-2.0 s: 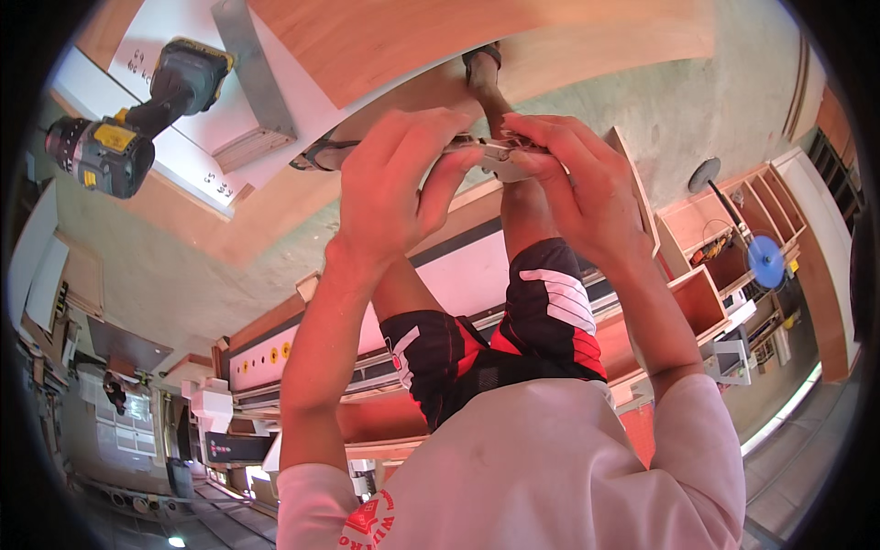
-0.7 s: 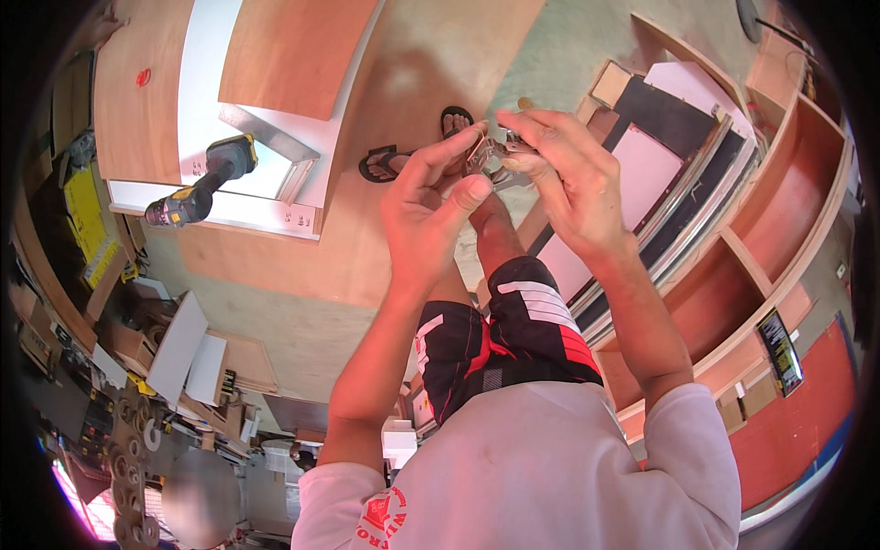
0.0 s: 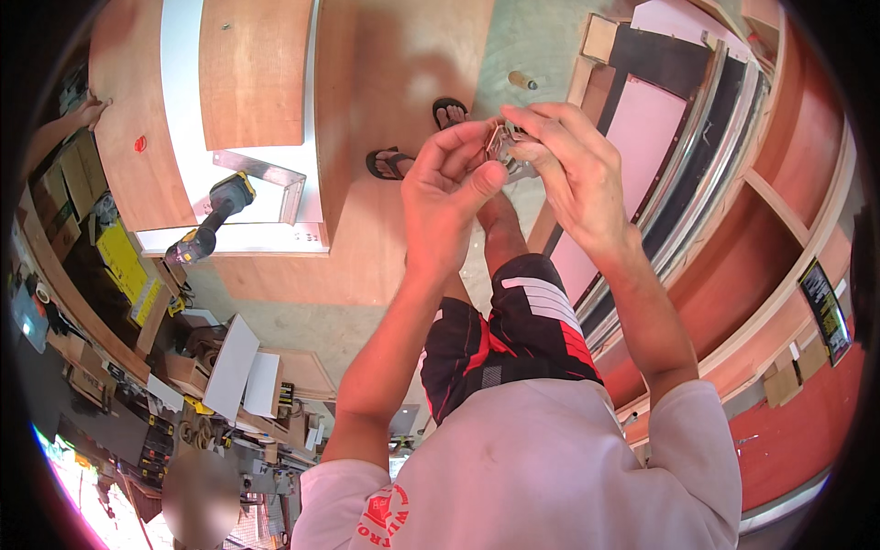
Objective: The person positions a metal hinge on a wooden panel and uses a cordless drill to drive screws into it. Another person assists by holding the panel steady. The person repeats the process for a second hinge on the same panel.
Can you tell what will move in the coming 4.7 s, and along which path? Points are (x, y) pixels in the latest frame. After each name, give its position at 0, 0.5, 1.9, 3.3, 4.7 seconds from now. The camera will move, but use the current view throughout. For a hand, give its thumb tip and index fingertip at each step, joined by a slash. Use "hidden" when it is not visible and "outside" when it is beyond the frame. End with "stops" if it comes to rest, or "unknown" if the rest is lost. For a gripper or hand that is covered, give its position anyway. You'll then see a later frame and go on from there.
metal cabinet hinge: (509, 147) (502, 147) (456, 145) (455, 163) (451, 218)
left hand: (505, 165)/(478, 124) (501, 168)/(480, 123) (433, 154)/(436, 126) (466, 194)/(444, 136) (459, 238)/(430, 194)
right hand: (517, 146)/(509, 112) (509, 146)/(497, 112) (462, 176)/(456, 100) (468, 166)/(444, 130) (473, 223)/(431, 181)

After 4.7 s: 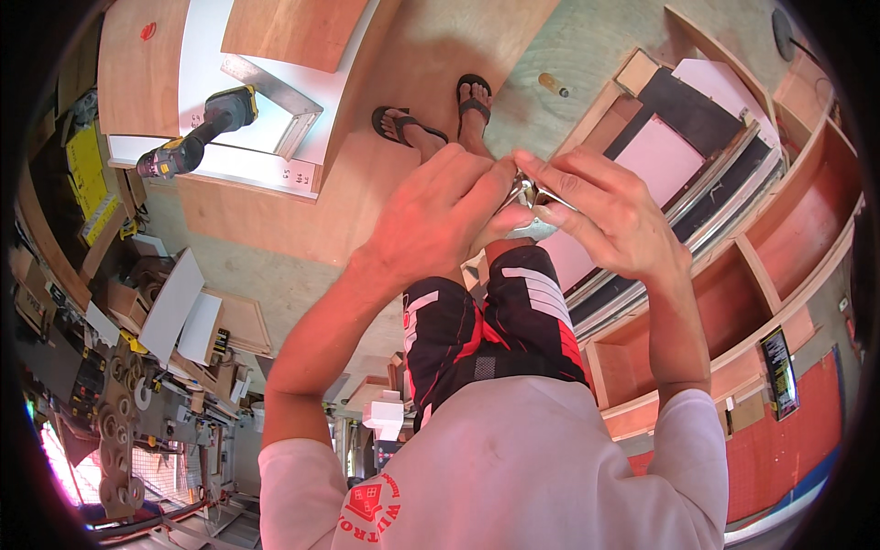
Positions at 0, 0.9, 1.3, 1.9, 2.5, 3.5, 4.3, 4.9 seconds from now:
metal cabinet hinge: (527, 201) (511, 276) (503, 276) (387, 99) (366, 25) (379, 33) (380, 30) (343, 36)
left hand: (524, 223)/(511, 169) (469, 286)/(454, 245) (460, 303)/(457, 244) (352, 89)/(362, 106) (292, 86)/(294, 85) (324, 38)/(314, 35) (324, 34)/(312, 33) (325, 31)/(310, 37)
right hand: (548, 213)/(520, 156) (540, 288)/(504, 234) (546, 272)/(514, 247) (402, 126)/(407, 101) (365, 41)/(382, 30) (367, 40)/(372, 32) (362, 39)/(365, 27) (346, 46)/(361, 29)

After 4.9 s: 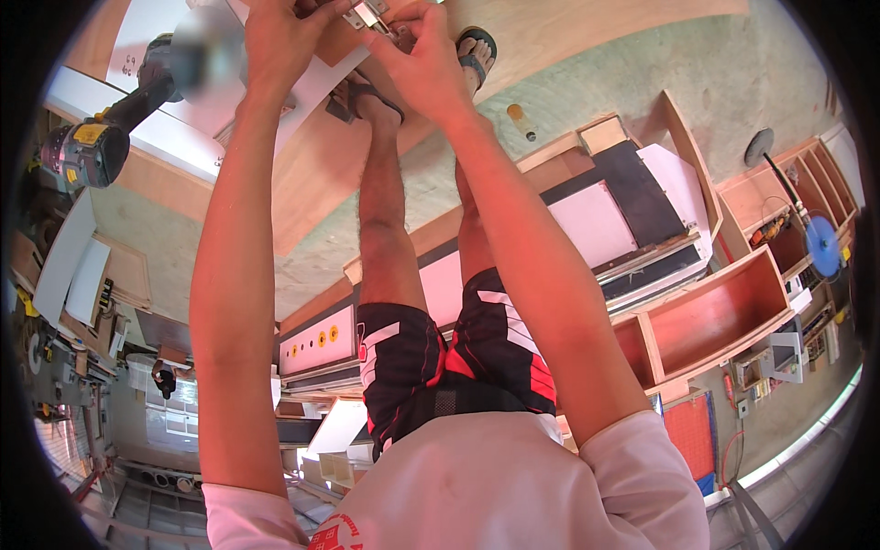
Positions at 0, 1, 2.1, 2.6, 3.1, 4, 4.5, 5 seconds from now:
metal cabinet hinge: (373, 18) (380, 22) (395, 20) (387, 7) (393, 18) (398, 23) stops
left hand: outside (356, 2)/(331, 3) (351, 1)/outside (352, 3)/outside (364, 10)/outside (348, 8)/outside stops
right hand: (371, 34)/(398, 17) (373, 37)/(399, 17) (378, 34)/(399, 17) (390, 30)/(416, 19) (398, 38)/(422, 25) outside/(460, 12) (399, 1)/(439, 16) (393, 3)/(425, 12)

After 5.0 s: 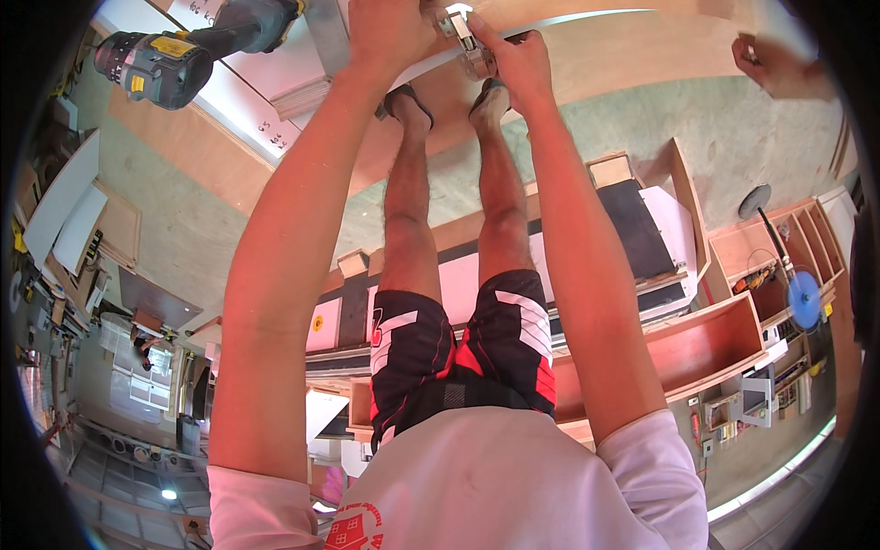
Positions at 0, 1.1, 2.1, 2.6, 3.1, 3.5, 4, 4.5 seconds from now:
left hand: (422, 8)/outside (444, 2)/outside (451, 14)/outside (452, 14)/outside (450, 14)/outside (451, 15)/outside (452, 13)/outside (446, 9)/outside
right hand: (469, 21)/(489, 34) (482, 16)/(491, 27) (491, 23)/(496, 45) (465, 48)/(467, 54) (468, 46)/(468, 48) (467, 45)/(467, 48) (469, 45)/(468, 48) (473, 37)/(474, 47)

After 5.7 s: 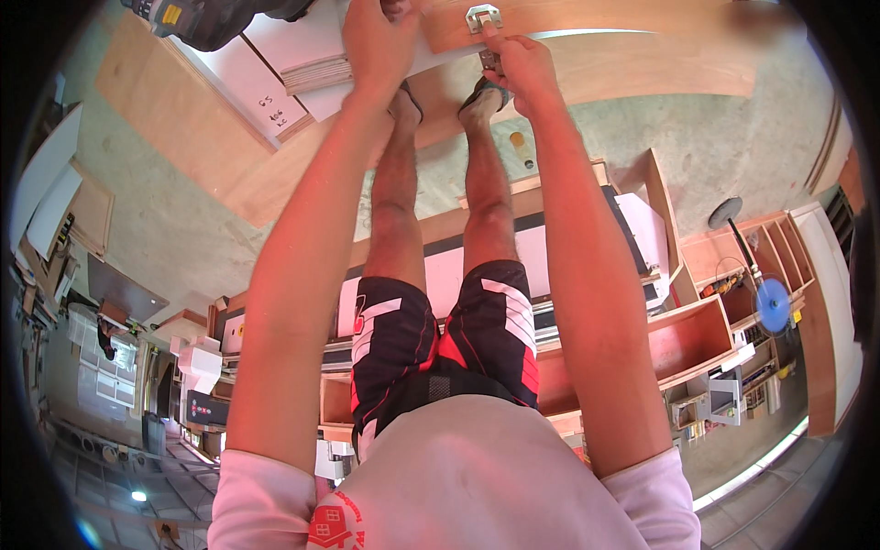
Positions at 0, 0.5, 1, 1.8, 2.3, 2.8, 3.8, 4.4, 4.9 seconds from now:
metal cabinet hinge: (485, 32) (484, 31) (483, 33) (506, 27) (501, 56) (475, 37) hidden (404, 10) (411, 16)
black and yellow cordless drill: (213, 16) (213, 16) (213, 16) (213, 16) (213, 16) (213, 16) (213, 16) outside outside
left hand: (422, 8)/(397, 2) (467, 30)/(412, 22) (471, 25)/(411, 24) (493, 32)/(437, 10) (456, 42)/(422, 30) (414, 11)/outside (804, 173)/(809, 138) (802, 111)/(793, 90) (762, 61)/(747, 35)
right hand: (483, 25)/(483, 48) (482, 31)/(485, 51) (479, 31)/(482, 51) (511, 27)/(507, 45) (501, 37)/(501, 49) (471, 32)/(477, 52) (402, 34)/(424, 39) (391, 19)/(419, 24) (405, 19)/(430, 28)

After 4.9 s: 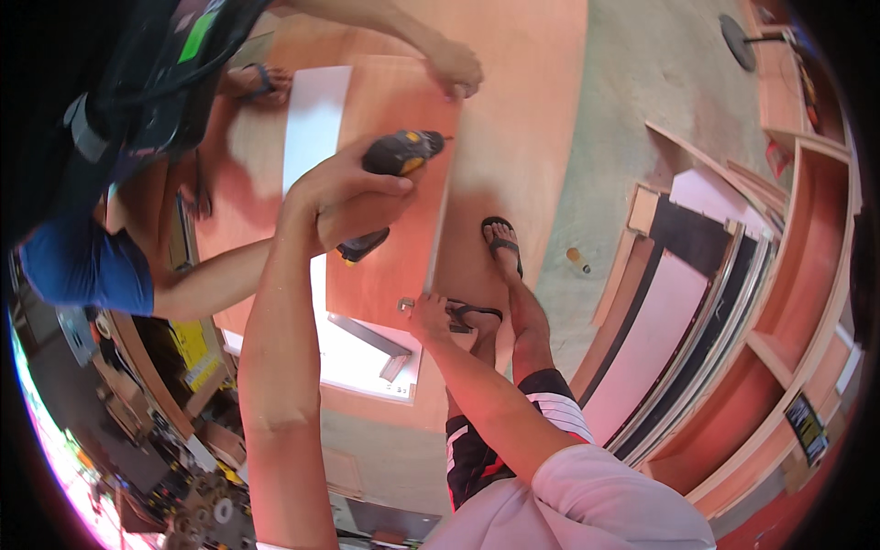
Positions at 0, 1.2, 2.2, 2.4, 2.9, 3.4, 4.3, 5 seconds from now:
black and yellow cordless drill: (389, 172) (328, 341) (392, 304) stops
small screw: hidden hidden hidden hidden (365, 208) (388, 215) (450, 234) (455, 228)
left hand: (412, 185)/(411, 153) (373, 337)/(342, 305) (392, 325)/(377, 301) (354, 292)/(352, 279) (362, 214)/(360, 208) (403, 203)/(398, 208) (451, 226)/(453, 233) (383, 234)/(397, 225)
right hand: (406, 312)/(423, 300) (443, 283)/(451, 265) (417, 314)/(425, 288) (416, 311)/(424, 289) (412, 319)/(430, 294) (408, 317)/(430, 307) (416, 315)/(428, 302) (411, 300)/(420, 284)

